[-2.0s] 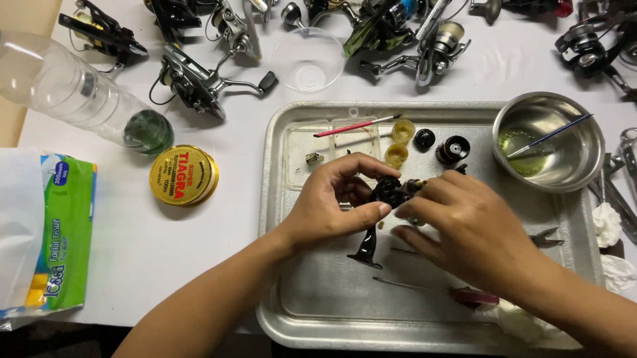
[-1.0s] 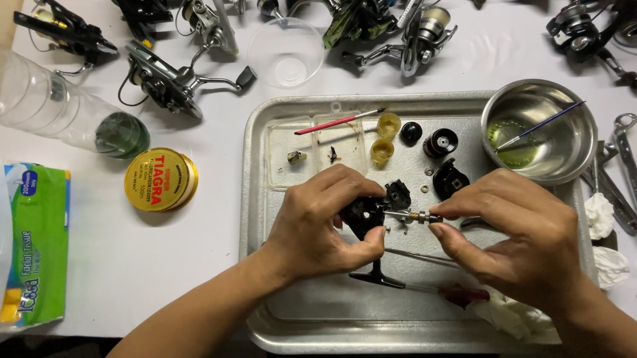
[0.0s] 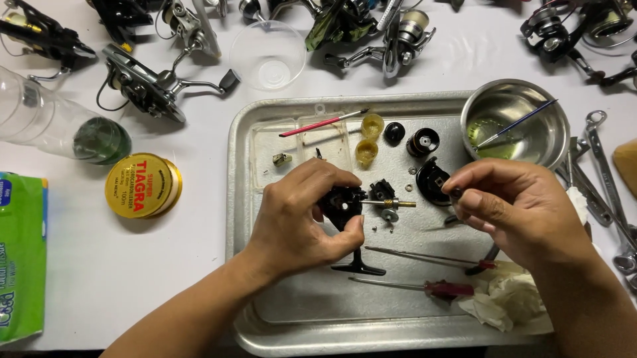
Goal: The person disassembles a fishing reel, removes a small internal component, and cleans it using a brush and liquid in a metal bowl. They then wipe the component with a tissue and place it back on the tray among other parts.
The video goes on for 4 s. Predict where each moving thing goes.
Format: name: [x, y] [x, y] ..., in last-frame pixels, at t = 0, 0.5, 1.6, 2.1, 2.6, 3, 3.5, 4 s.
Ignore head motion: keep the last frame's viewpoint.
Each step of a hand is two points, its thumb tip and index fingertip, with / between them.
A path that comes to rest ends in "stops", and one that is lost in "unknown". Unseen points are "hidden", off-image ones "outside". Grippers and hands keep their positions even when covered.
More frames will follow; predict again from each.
small brass pinion gear: [400, 204] [395, 190] [388, 199] [392, 203] [399, 209] [398, 211] [393, 204] [388, 194]
small dark bushing: [456, 195] [453, 181] hidden hidden hidden hidden hidden hidden
small silver ball bearing: [395, 204] [387, 190] [384, 199] [389, 202] [393, 209] [393, 212] [408, 205] [431, 195]
left hand: [355, 216]/[356, 187] [349, 206]/[348, 178] [343, 211]/[347, 182] [350, 215]/[351, 187] [355, 218]/[356, 192] [355, 222]/[356, 193] [350, 214]/[352, 187] [343, 207]/[344, 179]
right hand: [463, 199]/[451, 187] [458, 183]/[455, 174] [389, 177]/[394, 159] [408, 209]/[418, 192] [391, 218]/[399, 194] [386, 216]/[397, 199] [400, 206]/[410, 194] [421, 202]/[430, 178]

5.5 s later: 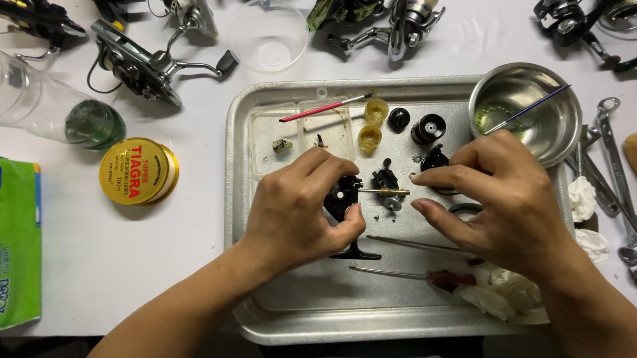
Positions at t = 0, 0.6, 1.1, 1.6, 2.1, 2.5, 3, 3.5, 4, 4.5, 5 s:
black fishing reel body with shaft: [341, 196] [352, 209] [354, 211] [354, 214] [354, 217] [353, 215] [354, 219] [332, 189] [339, 204] [341, 219] [346, 220]
small brass pinion gear: [395, 192] [406, 206] [407, 208] [408, 210] [412, 217] [411, 215] [409, 218] [421, 201] [440, 189] [460, 177] [462, 196]
left hand: [352, 203]/[353, 176] [363, 215]/[365, 188] [363, 221]/[364, 192] [365, 221]/[366, 192] [367, 228]/[367, 193] [366, 226]/[368, 193] [366, 228]/[367, 200] [344, 198]/[345, 170] [344, 216]/[353, 186] [345, 225]/[346, 200] [414, 220]/[417, 200]
right hand: [412, 202]/[422, 179] [388, 208]/[399, 196] [390, 206]/[401, 203] [391, 206]/[404, 205] [394, 208]/[406, 210] [392, 210]/[404, 208] [394, 209]/[404, 211] [412, 193]/[425, 196] [442, 190]/[446, 180] [465, 172]/[472, 166] [478, 189]/[464, 182]

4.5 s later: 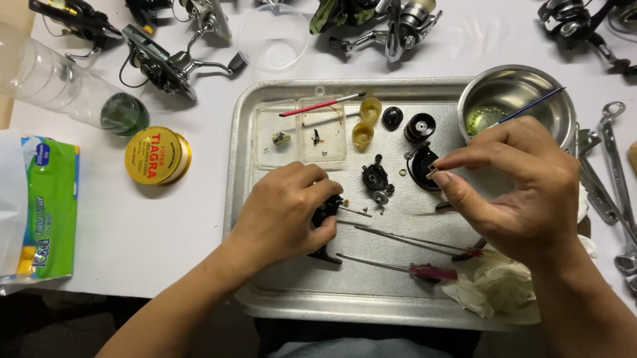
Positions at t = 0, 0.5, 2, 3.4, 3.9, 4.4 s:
small brass pinion gear: [433, 173] [432, 190] [434, 177] [408, 123] [381, 104] [366, 87]
black reel rotor with bail wire: [423, 167] [423, 167] [423, 167] [423, 167] [423, 167] [394, 145]
left hand: [332, 215]/[334, 192] [378, 207]/[383, 190] [385, 171]/[396, 142] [404, 139]/[390, 113] [380, 122]/[360, 99] [367, 105]/[342, 86]
right hand: [437, 169]/[444, 163] [445, 184]/[435, 177] [446, 174]/[445, 160] [515, 137]/[515, 130] [452, 191]/[450, 178] [407, 161]/[410, 154]

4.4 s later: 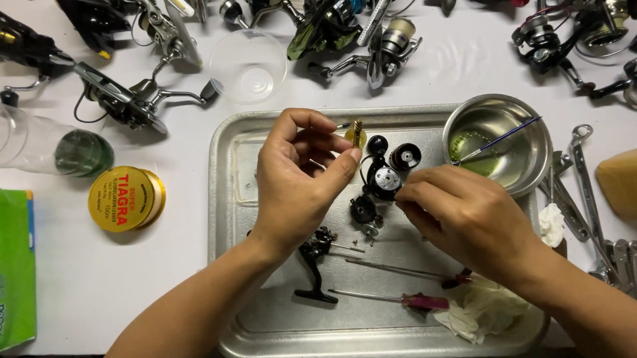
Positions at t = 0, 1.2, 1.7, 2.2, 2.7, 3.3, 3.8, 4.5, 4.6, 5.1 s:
small brass pinion gear: [357, 134] [387, 168] [402, 188] [407, 184] [440, 189] [453, 211] [445, 211] [441, 205] stops
black reel rotor with bail wire: [384, 181] [385, 162] stops
round metal bowl: [497, 145] [475, 187] [450, 207] [459, 210] stops
blue-handled brush: [499, 139] [478, 176] [448, 201] [499, 185] [479, 200] [495, 198] [495, 236] [506, 227] [492, 230] [502, 221]
left hand: [358, 152]/[332, 133] [387, 184]/[365, 163] [395, 206]/[382, 179] [401, 200]/[385, 175] [427, 205]/[428, 174] [436, 222]/[441, 194] [432, 220]/[434, 193] [428, 215]/[428, 193] [428, 216]/[430, 194] [426, 211]/[429, 196]
right hand: [400, 202]/[402, 195] [510, 171]/[506, 138] [470, 203]/[468, 177] [498, 200]/[502, 175] [481, 208]/[475, 188] [502, 203]/[503, 188] [500, 253]/[504, 248] [513, 233]/[515, 226] [489, 239]/[489, 232] [498, 217]/[499, 214]

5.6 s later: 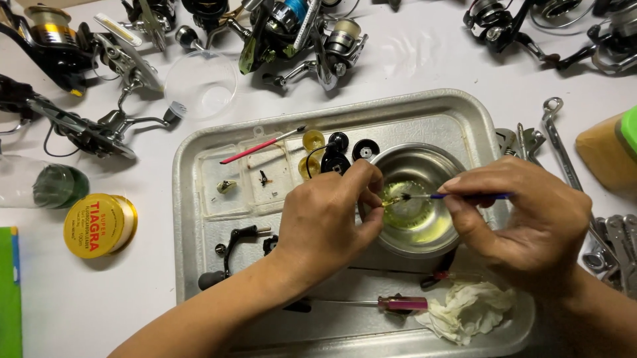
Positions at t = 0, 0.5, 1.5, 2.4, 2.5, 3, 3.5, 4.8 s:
blue-handled brush: [453, 196] [440, 202] [452, 204] [445, 197] [451, 204] [449, 196] [418, 207] [445, 195]
left hand: [373, 203]/[377, 189] [381, 209]/[380, 201] [380, 203]/[372, 197] [374, 204]/[372, 197] [375, 205]/[373, 198] [379, 208]/[371, 203] [373, 206]/[373, 197] [361, 210]/[376, 204]
right hand: [449, 192]/[451, 187] [426, 202]/[428, 197] [441, 201]/[448, 195] [436, 199]/[432, 189] [440, 206]/[440, 197] [438, 197]/[435, 188] [418, 216]/[409, 197] [433, 200]/[429, 191]

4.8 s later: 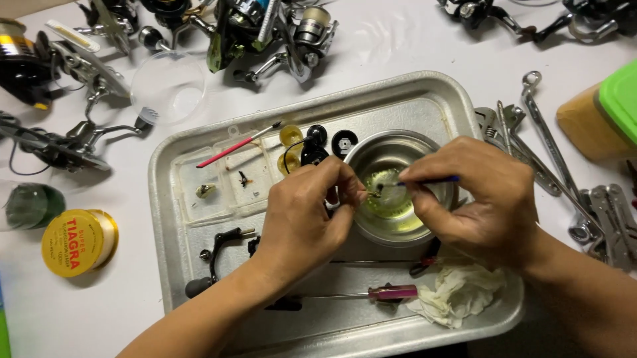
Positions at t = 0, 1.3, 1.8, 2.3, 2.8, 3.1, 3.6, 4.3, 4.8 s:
blue-handled brush: [422, 182] [412, 196] [434, 176] [431, 197] [433, 192] [432, 197] [420, 186] [425, 208] [421, 194]
left hand: [341, 203]/[354, 196] [373, 195]/[355, 186] [363, 191]/[353, 185] [362, 195]/[358, 189] [363, 197]/[359, 193] [361, 197]/[362, 192] [355, 198]/[359, 189] stops
right hand: [411, 188]/[405, 179] [383, 200]/[382, 183] [409, 184]/[409, 173] [413, 202]/[410, 192] [418, 196]/[414, 187] [415, 199]/[409, 193] [403, 195]/[402, 180] [405, 206]/[405, 204] [404, 201]/[405, 189]

